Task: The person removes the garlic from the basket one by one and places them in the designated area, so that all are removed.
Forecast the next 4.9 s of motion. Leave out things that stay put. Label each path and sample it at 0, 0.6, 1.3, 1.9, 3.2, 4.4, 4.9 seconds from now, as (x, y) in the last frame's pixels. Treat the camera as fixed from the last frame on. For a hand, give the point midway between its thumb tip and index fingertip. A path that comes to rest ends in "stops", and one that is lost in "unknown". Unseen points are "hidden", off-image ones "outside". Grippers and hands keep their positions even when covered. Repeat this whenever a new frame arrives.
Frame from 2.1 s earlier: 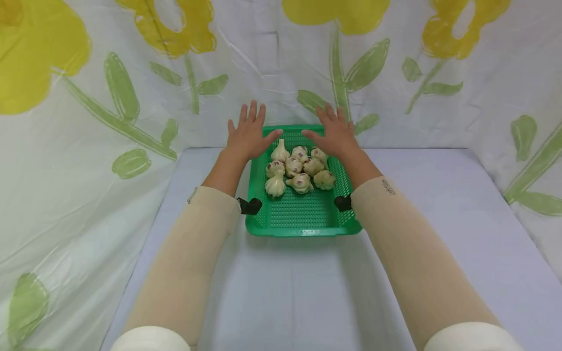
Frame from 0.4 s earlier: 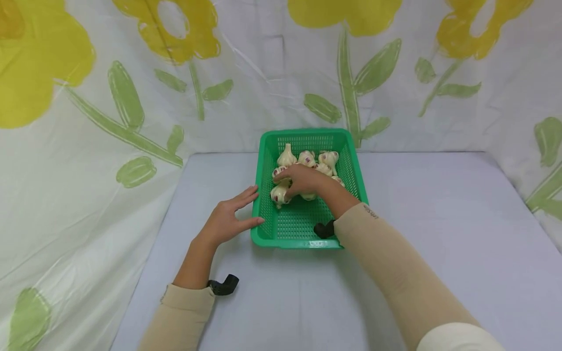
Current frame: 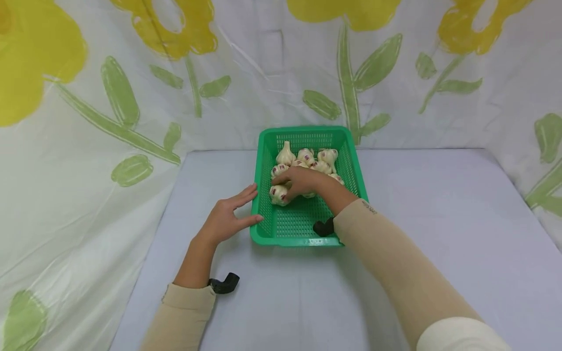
white garlic bulb: (279, 195) (279, 195) (278, 189) (279, 173) (318, 128) (383, 161) (378, 165)
right hand: (274, 193) (274, 195) (273, 188) (275, 171) (316, 126) (377, 158) (374, 163)

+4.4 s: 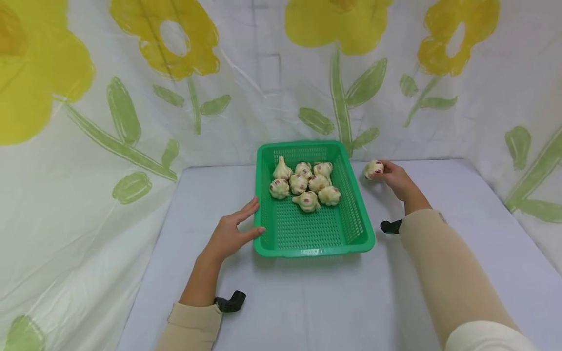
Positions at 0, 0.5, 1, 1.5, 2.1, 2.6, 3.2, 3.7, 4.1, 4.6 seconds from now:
right hand: (369, 168) (366, 173) (365, 172) (364, 172) (364, 171) (366, 169) (366, 169) (369, 169) (375, 168) (355, 154)

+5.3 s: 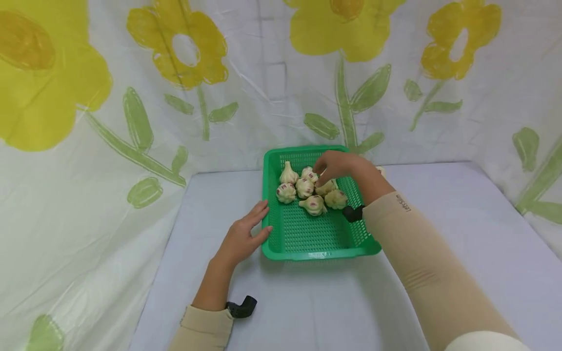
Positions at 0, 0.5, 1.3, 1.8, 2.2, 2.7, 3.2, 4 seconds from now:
right hand: (310, 178) (304, 187) (306, 193) (306, 199) (305, 201) (304, 206) stops

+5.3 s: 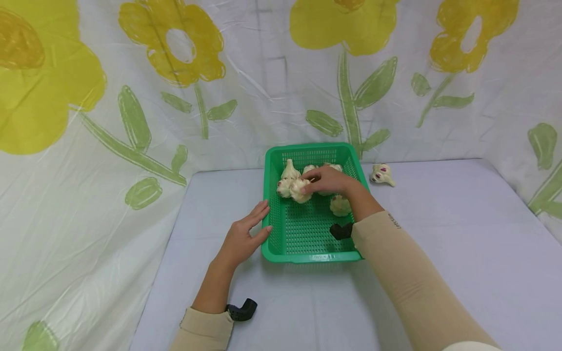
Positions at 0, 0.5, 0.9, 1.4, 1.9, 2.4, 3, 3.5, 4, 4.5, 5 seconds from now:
white garlic bulb: (300, 190) (302, 175) (305, 166) (306, 161) (309, 156) (320, 144) (360, 133) (389, 148) (405, 166) (407, 179) (405, 177)
right hand: (296, 185) (297, 171) (299, 163) (302, 158) (305, 152) (316, 138) (358, 127) (387, 143) (403, 160) (405, 174) (402, 173)

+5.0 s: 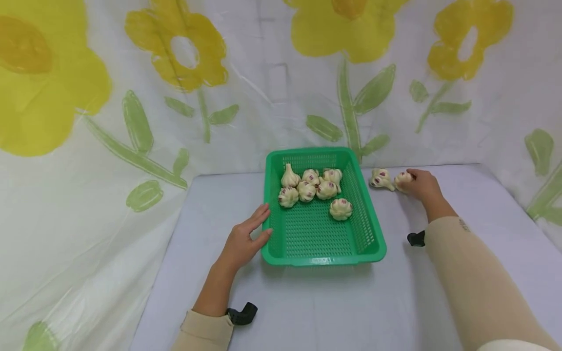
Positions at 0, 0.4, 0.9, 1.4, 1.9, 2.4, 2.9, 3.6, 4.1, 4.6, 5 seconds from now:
right hand: (401, 177) (401, 178) (401, 178) (401, 178) (401, 177) (404, 176) (403, 170) (367, 171) (341, 177) (327, 194) (323, 202)

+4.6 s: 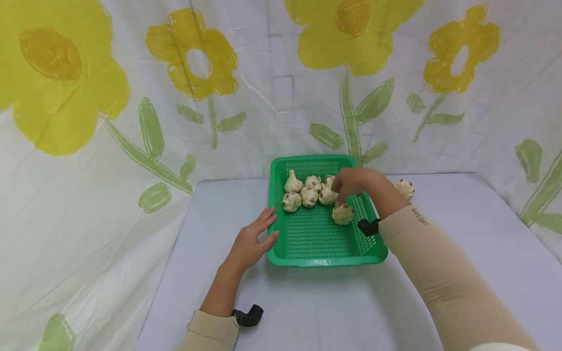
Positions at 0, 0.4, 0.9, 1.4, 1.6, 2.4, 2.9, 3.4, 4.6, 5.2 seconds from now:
white garlic bulb: (342, 214) (342, 214) (338, 214) (331, 213) (329, 212) (325, 212) (323, 211) (320, 210) (325, 168) (343, 151)
right hand: (329, 198) (325, 206) (326, 214) (321, 212) (318, 211) (318, 212) (316, 211) (312, 209) (320, 166) (338, 146)

